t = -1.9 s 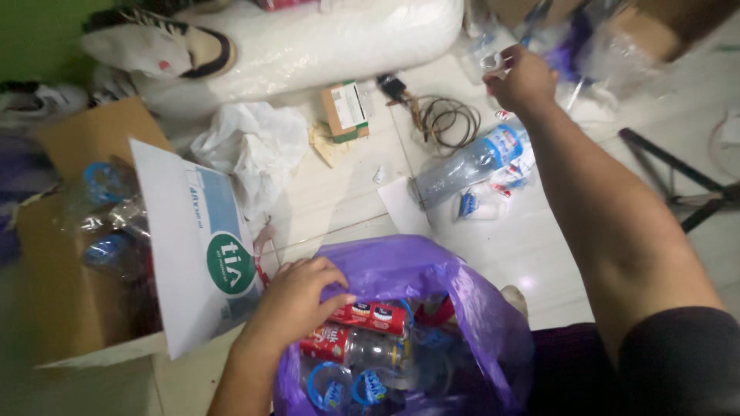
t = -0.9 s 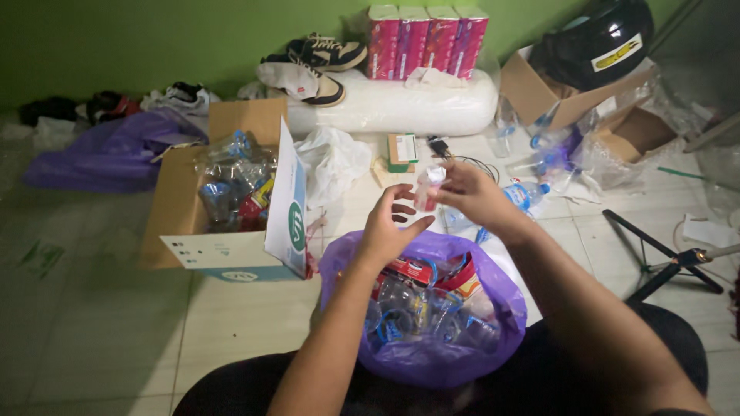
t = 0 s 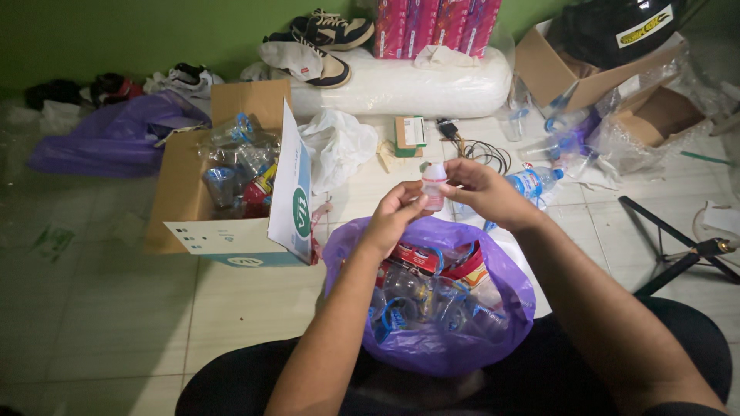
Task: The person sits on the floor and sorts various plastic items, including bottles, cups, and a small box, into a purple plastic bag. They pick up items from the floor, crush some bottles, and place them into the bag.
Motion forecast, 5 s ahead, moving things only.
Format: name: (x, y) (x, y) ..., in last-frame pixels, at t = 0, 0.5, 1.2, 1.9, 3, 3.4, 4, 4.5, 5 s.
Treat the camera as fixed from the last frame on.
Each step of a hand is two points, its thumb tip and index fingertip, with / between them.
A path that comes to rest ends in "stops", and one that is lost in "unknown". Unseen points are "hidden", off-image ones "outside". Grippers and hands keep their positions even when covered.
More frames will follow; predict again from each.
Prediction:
small pinkish plastic bottle: (434, 186) (430, 188) (387, 188) (450, 291) hidden hidden hidden hidden hidden
blue bottle cap: (558, 173) (558, 173) (558, 173) (558, 173) (558, 173) (558, 173) (556, 169) (545, 175) (557, 156)
purple plastic bag of recyclables: (429, 296) (429, 296) (434, 296) (424, 295) (419, 293) (424, 297) (416, 280) (404, 289) (412, 276)
left hand: (423, 198)/(426, 186) (428, 201)/(422, 184) (379, 184)/(390, 183) (437, 304)/(445, 282) (460, 350)/(461, 342) (473, 303)/(486, 295) (487, 210)/(493, 173) (468, 224)/(470, 189) (475, 214)/(475, 176)
right hand: (443, 191)/(434, 177) (438, 192)/(436, 177) (455, 247)/(441, 239) (478, 241)/(464, 225) (515, 348)/(513, 329) (505, 332)/(489, 302) (493, 340)/(494, 334) (483, 346)/(488, 348) (492, 317)/(494, 321)

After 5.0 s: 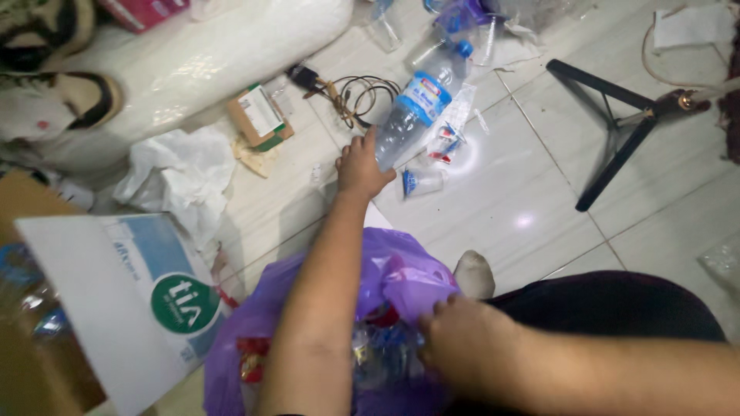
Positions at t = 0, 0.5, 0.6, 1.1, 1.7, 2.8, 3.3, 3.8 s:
large clear water bottle with blue label: (415, 112) (304, 101) (283, 114) (245, 304) (242, 332) (245, 389) (129, 385) (156, 411)
blue bottle cap: (464, 50) outside outside (317, 261) (336, 235) (306, 281) (324, 226) (322, 230)
purple plastic bag of recyclables: (341, 329) (352, 380) stops
left hand: (393, 175)/(372, 125) (302, 205)/(243, 149) (284, 222)/(220, 167) (223, 377)/(163, 338) (278, 363)/(221, 318) outside/(241, 339) outside/(160, 331) (210, 412)/(109, 395)
right hand: (443, 369)/(449, 360) (404, 400)/(350, 334) (400, 383)/(346, 324) (333, 196)/(313, 161) (312, 231)/(328, 236) (320, 293)/(293, 308) (335, 251)/(313, 232) (332, 256)/(311, 234)

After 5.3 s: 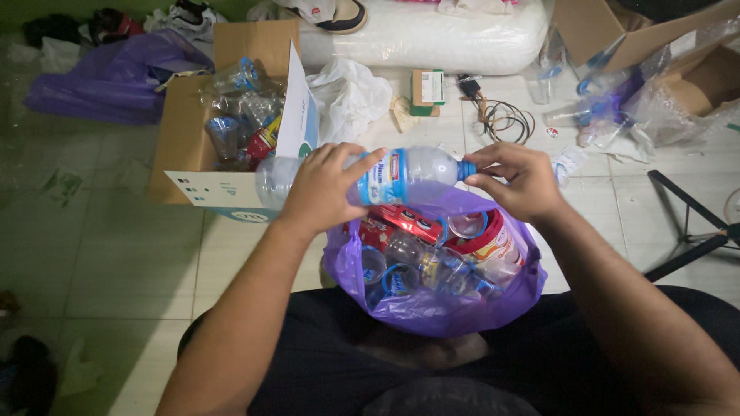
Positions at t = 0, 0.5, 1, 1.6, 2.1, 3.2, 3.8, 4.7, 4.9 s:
large clear water bottle with blue label: (363, 178) (364, 167) (364, 131) (435, 257) (445, 272) (451, 278) (452, 303) stops
blue bottle cap: (467, 171) (475, 169) (371, 72) (527, 266) hidden (530, 240) (550, 292) (544, 285) (544, 285)
purple plastic bag of recyclables: (435, 261) (435, 261) (443, 254) (443, 261) (448, 267) (445, 255) (445, 270) (440, 261) (416, 267)
left hand: (363, 213)/(385, 152) (368, 176)/(401, 152) (384, 196)/(344, 124) (426, 288)/(451, 233) (439, 298)/(456, 244) (442, 307)/(437, 250) (439, 314)/(441, 278) (517, 200)/(546, 173) (512, 212)/(553, 181)
right hand: (470, 179)/(470, 164) (482, 156)/(473, 163) (476, 214)/(463, 194) (549, 228)/(538, 214) (529, 247)/(504, 247) (472, 338)/(477, 338) (466, 340)/(469, 340) (457, 341)/(454, 332) (439, 356)/(442, 350)

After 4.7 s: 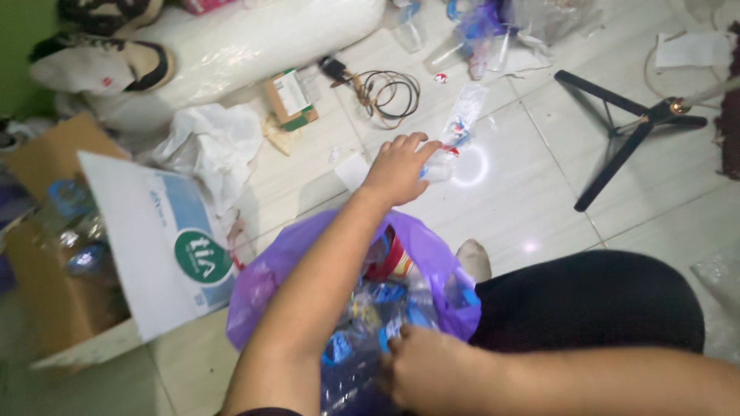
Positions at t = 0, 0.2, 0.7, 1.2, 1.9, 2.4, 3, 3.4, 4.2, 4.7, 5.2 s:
purple plastic bag of recyclables: (356, 314) (350, 303) (352, 311) (351, 294) (326, 347) (319, 351) stops
clear plastic cup with blue lid remnant: (436, 170) (436, 170) (432, 177) (413, 159) (257, 208) (245, 274) (296, 253) (293, 243) (269, 251) (248, 289) (287, 285)
clear plastic cup with blue rim: (332, 336) (332, 336) (332, 336) (332, 336) (332, 336) (332, 336) (332, 336) (332, 336) (326, 331) (342, 294) (357, 281)
left hand: (424, 184)/(438, 144) (428, 190)/(454, 141) (410, 195)/(435, 166) (401, 175)/(419, 144) (287, 224)/(239, 176) (276, 295)/(230, 236) (257, 226)/(298, 234) (254, 227)/(283, 231) (237, 247)/(237, 217) (249, 301)/(241, 235) (283, 294)/(288, 233)
right hand: (406, 392)/(403, 378) (406, 393)/(409, 381) (408, 397)/(407, 389) (421, 383)/(415, 370) (394, 324)/(380, 314) (372, 294)/(362, 282) (316, 280)/(298, 231) (323, 282)/(323, 218) (337, 313)/(335, 307) (345, 252)/(341, 252) (328, 209)/(322, 248)

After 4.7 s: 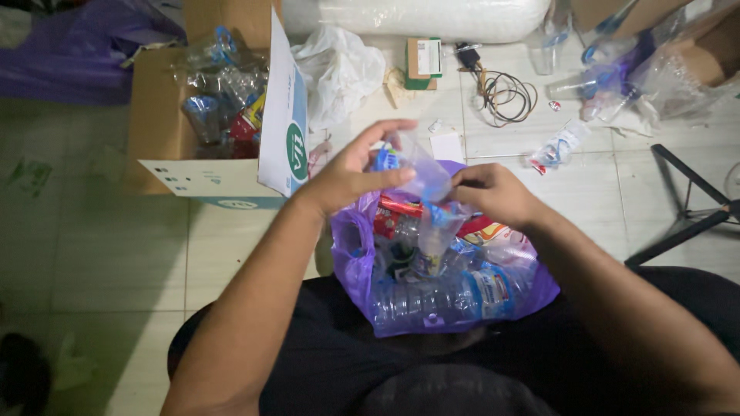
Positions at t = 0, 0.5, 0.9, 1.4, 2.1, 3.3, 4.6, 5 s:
purple plastic bag of recyclables: (442, 252) (442, 252) (442, 252) (439, 246) (444, 252) (472, 238) (475, 217) (494, 258)
clear plastic cup with blue lid remnant: (412, 168) (423, 188) (430, 182) (458, 174) (399, 255) (406, 261) stops
clear plastic cup with blue rim: (438, 229) (460, 221) (449, 195) (463, 182) (403, 259) (411, 261) stops
clear plastic cup with torn blue seal: (550, 154) (550, 154) (550, 154) (550, 154) (550, 154) (550, 154) (566, 119) (504, 41)
left hand: (407, 178)/(413, 127) (417, 194)/(429, 152) (421, 189)/(427, 149) (383, 192)/(389, 164) (350, 185)/(367, 179) (515, 167)/(535, 135) (535, 150)/(543, 142) (483, 89)/(488, 77)
right hand: (455, 195)/(445, 197) (466, 150)/(428, 188) (440, 187)/(426, 167) (455, 181)/(456, 138) (406, 268)/(379, 254) (514, 265)/(501, 252) (530, 276)/(528, 271) (518, 251)/(512, 246)

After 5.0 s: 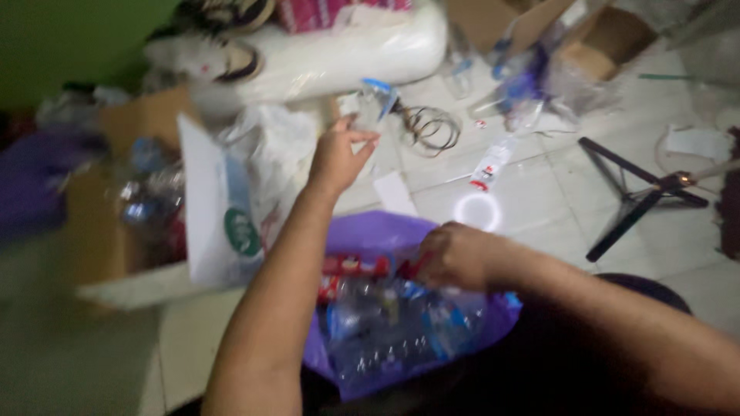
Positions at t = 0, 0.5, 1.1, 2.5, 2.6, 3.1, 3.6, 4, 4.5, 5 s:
purple plastic bag of recyclables: (405, 303) (375, 306) (361, 302) (361, 302) (361, 302) (361, 302) (361, 302) (361, 302) (361, 302) (382, 293)
clear plastic cup with torn blue seal: (372, 105) (255, 179) (300, 224) (305, 235) (311, 235) (318, 243) (322, 247) (328, 246) (347, 270) (327, 252)
clear plastic cup with blue rim: hidden hidden hidden (369, 282) (364, 284) (369, 249) (372, 253) (352, 248) (353, 271) (331, 254)
left hand: (374, 145)/(376, 133) (273, 216)/(246, 207) (313, 258)/(296, 218) (307, 239)/(313, 215) (315, 239)/(314, 218) (321, 249)/(329, 230) (332, 268)/(304, 216) (334, 267)/(314, 217) (322, 253)/(337, 223) (325, 261)/(309, 228)
right hand: (432, 288)/(428, 282) (407, 276)/(397, 268) (365, 310)/(338, 291) (380, 268)/(362, 264) (370, 275)/(363, 263) (363, 265)/(362, 212) (363, 291)/(353, 240) (346, 283)/(346, 225) (340, 302)/(335, 251) (405, 271)/(382, 216)

